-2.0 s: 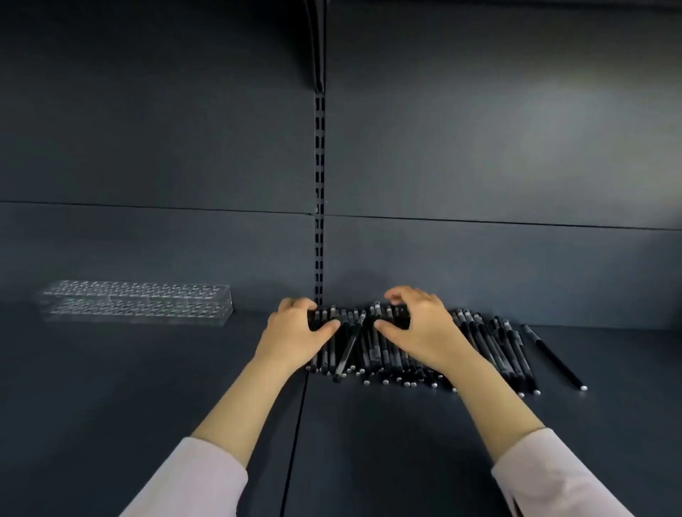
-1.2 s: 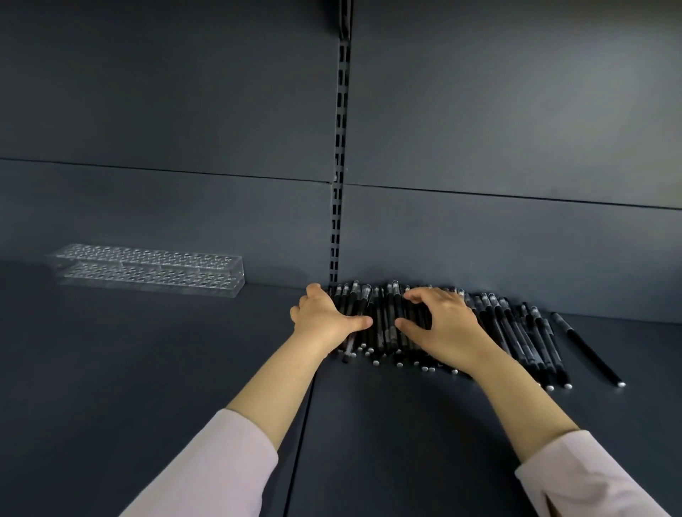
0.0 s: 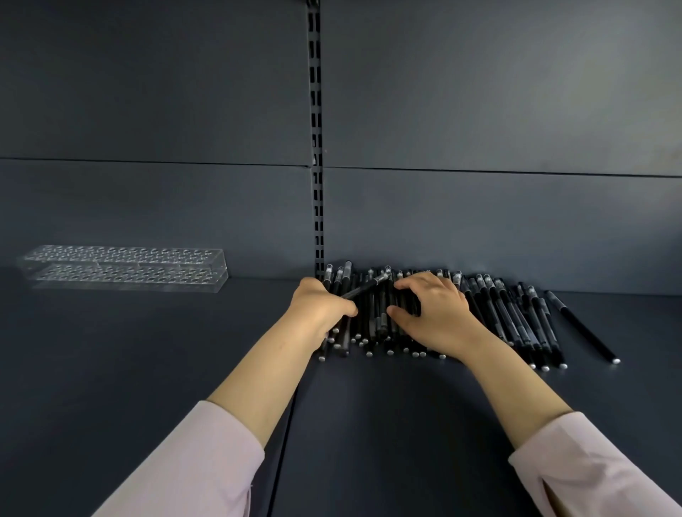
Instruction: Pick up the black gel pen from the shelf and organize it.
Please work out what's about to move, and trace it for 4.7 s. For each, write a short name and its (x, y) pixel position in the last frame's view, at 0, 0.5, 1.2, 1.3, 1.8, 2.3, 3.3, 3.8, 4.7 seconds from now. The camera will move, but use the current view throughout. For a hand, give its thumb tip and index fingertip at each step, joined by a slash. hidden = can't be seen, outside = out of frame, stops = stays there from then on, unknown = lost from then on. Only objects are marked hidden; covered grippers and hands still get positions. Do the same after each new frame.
bunch of black gel pens: (339, 304) (334, 301) (186, 350) (109, 359) outside outside outside outside outside
clear-barrel gel pen: hidden hidden (194, 303) (114, 308) outside (4, 362) outside outside hidden
clear-barrel gel pen: hidden hidden hidden hidden hidden hidden (30, 356) (15, 362) hidden
left hand: (357, 309)/(330, 296) (361, 301)/(333, 298) (256, 332)/(259, 324) (199, 337)/(208, 329) outside outside (5, 304)/(24, 300) outside outside
right hand: (387, 302)/(393, 277) (388, 301)/(394, 277) (250, 246)/(260, 271) (202, 244)/(199, 262) (105, 263)/(124, 248) (64, 319)/(95, 307) (68, 312)/(104, 290) outside outside

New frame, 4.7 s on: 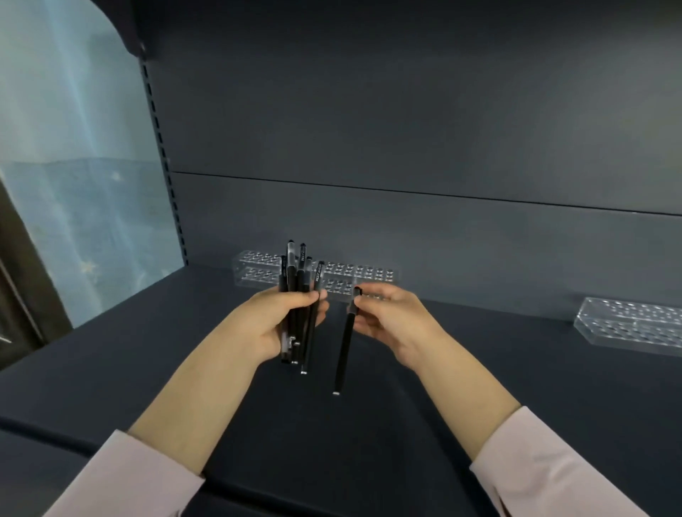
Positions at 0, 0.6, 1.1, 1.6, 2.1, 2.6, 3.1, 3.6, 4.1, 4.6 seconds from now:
bunch of black gel pens: (298, 307) (277, 306) (289, 308) (279, 309) (282, 311) (281, 313) (283, 313) (283, 312) (286, 310) (409, 309)
black-barrel gel pen: (346, 341) (313, 363) stops
black-barrel gel pen: hidden hidden (299, 322) (333, 363) (317, 364) stops
black-barrel gel pen: hidden hidden hidden hidden (290, 310) (341, 309) (322, 366) stops
black-barrel gel pen: hidden hidden hidden hidden hidden hidden (295, 302) (329, 288) (334, 366) hidden
left hand: (322, 300)/(327, 296) (298, 292)/(307, 290) (317, 302)/(322, 306) (301, 308)/(309, 301) (302, 302)/(314, 302) (304, 301)/(313, 302) (306, 305)/(310, 301) (310, 301)/(315, 301) (300, 291)/(314, 299) (430, 294)/(439, 293)
right hand: (353, 299)/(351, 287) (314, 327)/(322, 318) (325, 280)/(325, 280) (331, 320)/(343, 322) (335, 296)/(333, 305) (360, 278)/(365, 274) (325, 326)/(337, 324) (350, 271)/(348, 272) (332, 335)/(344, 325) (454, 262)/(445, 263)

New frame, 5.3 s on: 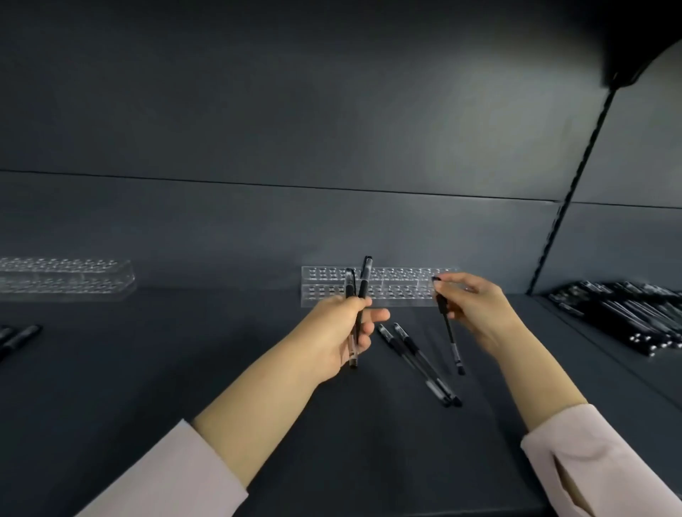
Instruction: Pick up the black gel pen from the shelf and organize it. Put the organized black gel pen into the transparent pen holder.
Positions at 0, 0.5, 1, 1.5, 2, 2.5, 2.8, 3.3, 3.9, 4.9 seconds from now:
bunch of black gel pens: (356, 310) (352, 313) (334, 319) hidden hidden hidden hidden hidden hidden hidden
clear-barrel gel pen: (450, 325) (425, 367) hidden hidden hidden hidden hidden (430, 366) stops
black-barrel gel pen: (361, 298) (363, 306) (352, 312) (94, 326) (12, 374) outside outside hidden hidden hidden
clear-barrel gel pen: (352, 318) (345, 317) (329, 325) (18, 312) outside (53, 294) (329, 295) (445, 344) (431, 359) (431, 359)
left hand: (364, 306)/(372, 304) (362, 307)/(368, 305) (349, 313)/(356, 307) (23, 291)/(41, 299) outside (43, 280)/(54, 278) (266, 316)/(274, 287) (379, 350)/(371, 331) (404, 326)/(398, 290) (651, 311)/(580, 295)
right hand: (433, 284)/(433, 280) (405, 329)/(409, 326) (356, 274)/(352, 274) (112, 286)/(125, 269) (20, 332)/(42, 322) (77, 321)/(66, 324) (348, 317)/(339, 322) (460, 353)/(455, 352) (482, 340)/(485, 325) (650, 309)/(637, 295)

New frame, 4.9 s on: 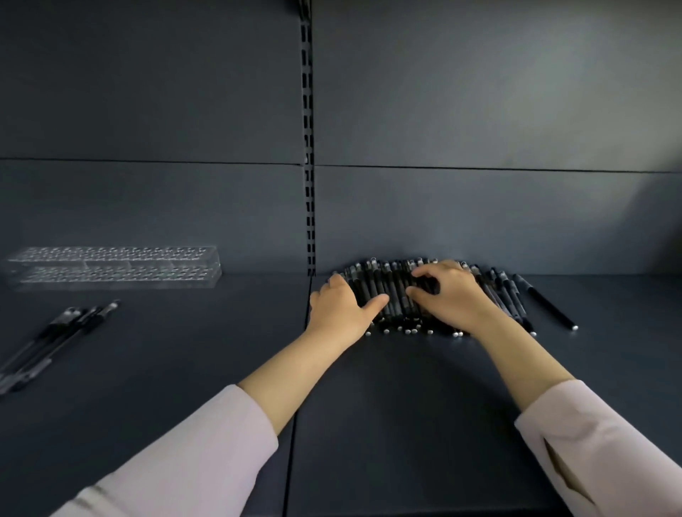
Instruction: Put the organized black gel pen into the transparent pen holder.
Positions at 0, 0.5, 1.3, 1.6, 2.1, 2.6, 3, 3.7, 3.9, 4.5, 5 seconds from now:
bunch of black gel pens: (354, 296) (363, 297) (376, 294) (376, 293) (357, 282) (251, 281) (2, 299) outside outside outside outside
clear-barrel gel pen: hidden hidden hidden hidden hidden (279, 275) (66, 290) (71, 343) (7, 350) hidden hidden
left hand: (386, 291)/(337, 274) (391, 293)/(348, 281) (398, 292)/(365, 278) (397, 292)/(363, 275) (373, 293)/(356, 282) (273, 291)/(272, 287) (21, 303)/(43, 301) outside outside outside outside
right hand: (404, 288)/(409, 272) (410, 284)/(413, 272) (426, 278)/(420, 272) (426, 279)/(421, 272) (418, 264)/(417, 256) (289, 255)/(301, 240) (98, 265)/(117, 224) (85, 315)/(102, 304) (24, 288)/(23, 288) outside outside

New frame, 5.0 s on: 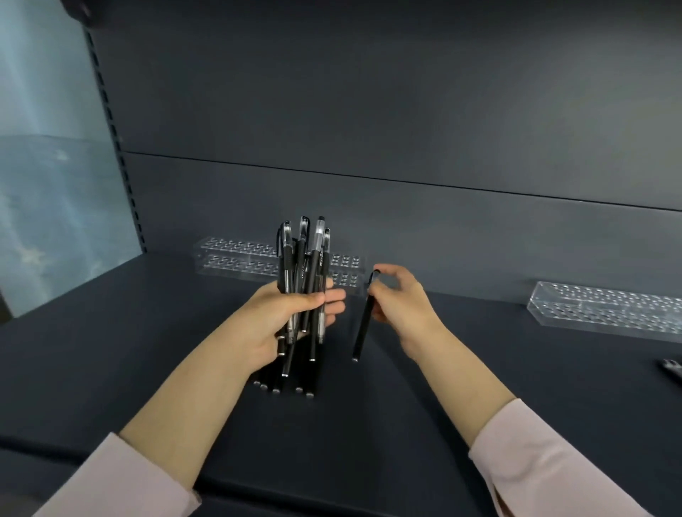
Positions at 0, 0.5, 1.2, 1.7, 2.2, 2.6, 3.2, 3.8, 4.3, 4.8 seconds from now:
bunch of black gel pens: (303, 290) (283, 287) (420, 296) (622, 338) (611, 351) (589, 352) (320, 273) (290, 278) (306, 292) (287, 287)
black-barrel gel pen: (365, 316) (329, 351) hidden hidden hidden hidden hidden (316, 352) stops
clear-barrel gel pen: hidden hidden (466, 295) outside outside hidden hidden hidden hidden hidden
black-barrel gel pen: hidden hidden hidden outside outside outside (382, 290) (319, 348) stops
black-barrel gel pen: hidden hidden hidden hidden hidden hidden (343, 258) (298, 263) (327, 287) (342, 349)
left hand: (326, 301)/(334, 285) (312, 290)/(321, 283) (453, 307)/(457, 302) (659, 346)/(666, 343) (655, 357)/(645, 352) (642, 364)/(629, 360) (349, 268)/(358, 277) (313, 277)/(317, 284) (334, 294)/(341, 299) (305, 285)/(315, 286)
right hand: (370, 284)/(371, 266) (331, 320)/(336, 297) (471, 282)/(467, 289) outside outside (645, 331)/(627, 339) (392, 263)/(398, 256) (324, 317)/(338, 311) (347, 271)/(352, 260) (338, 324)/(344, 303)

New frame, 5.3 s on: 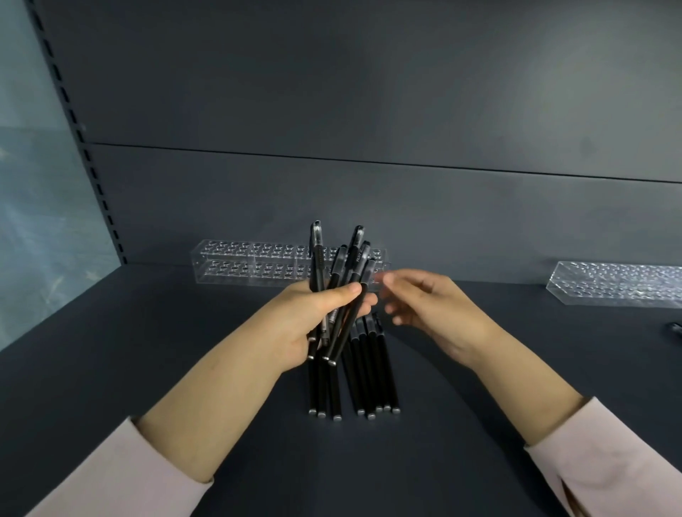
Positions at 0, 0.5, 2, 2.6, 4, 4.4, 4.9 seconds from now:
bunch of black gel pens: (335, 294) (333, 292) (328, 290) (478, 289) (649, 310) (442, 282) (337, 285)
black-barrel gel pen: (353, 311) (405, 296) (409, 354) hidden hidden hidden (390, 355)
clear-barrel gel pen: hidden hidden (348, 280) (544, 264) hidden hidden hidden
black-barrel gel pen: hidden hidden (333, 304) (487, 307) outside (506, 322) (399, 344)
left hand: (363, 286)/(370, 292) (362, 289)/(369, 291) (353, 285)/(366, 288) (511, 289)/(520, 294) outside (447, 282)/(454, 289) (351, 272)/(361, 278)
right hand: (383, 277)/(372, 280) (416, 256)/(422, 246) (396, 310)/(400, 306) (555, 241)/(551, 240) outside (516, 286)/(509, 270) (398, 303)/(397, 294)

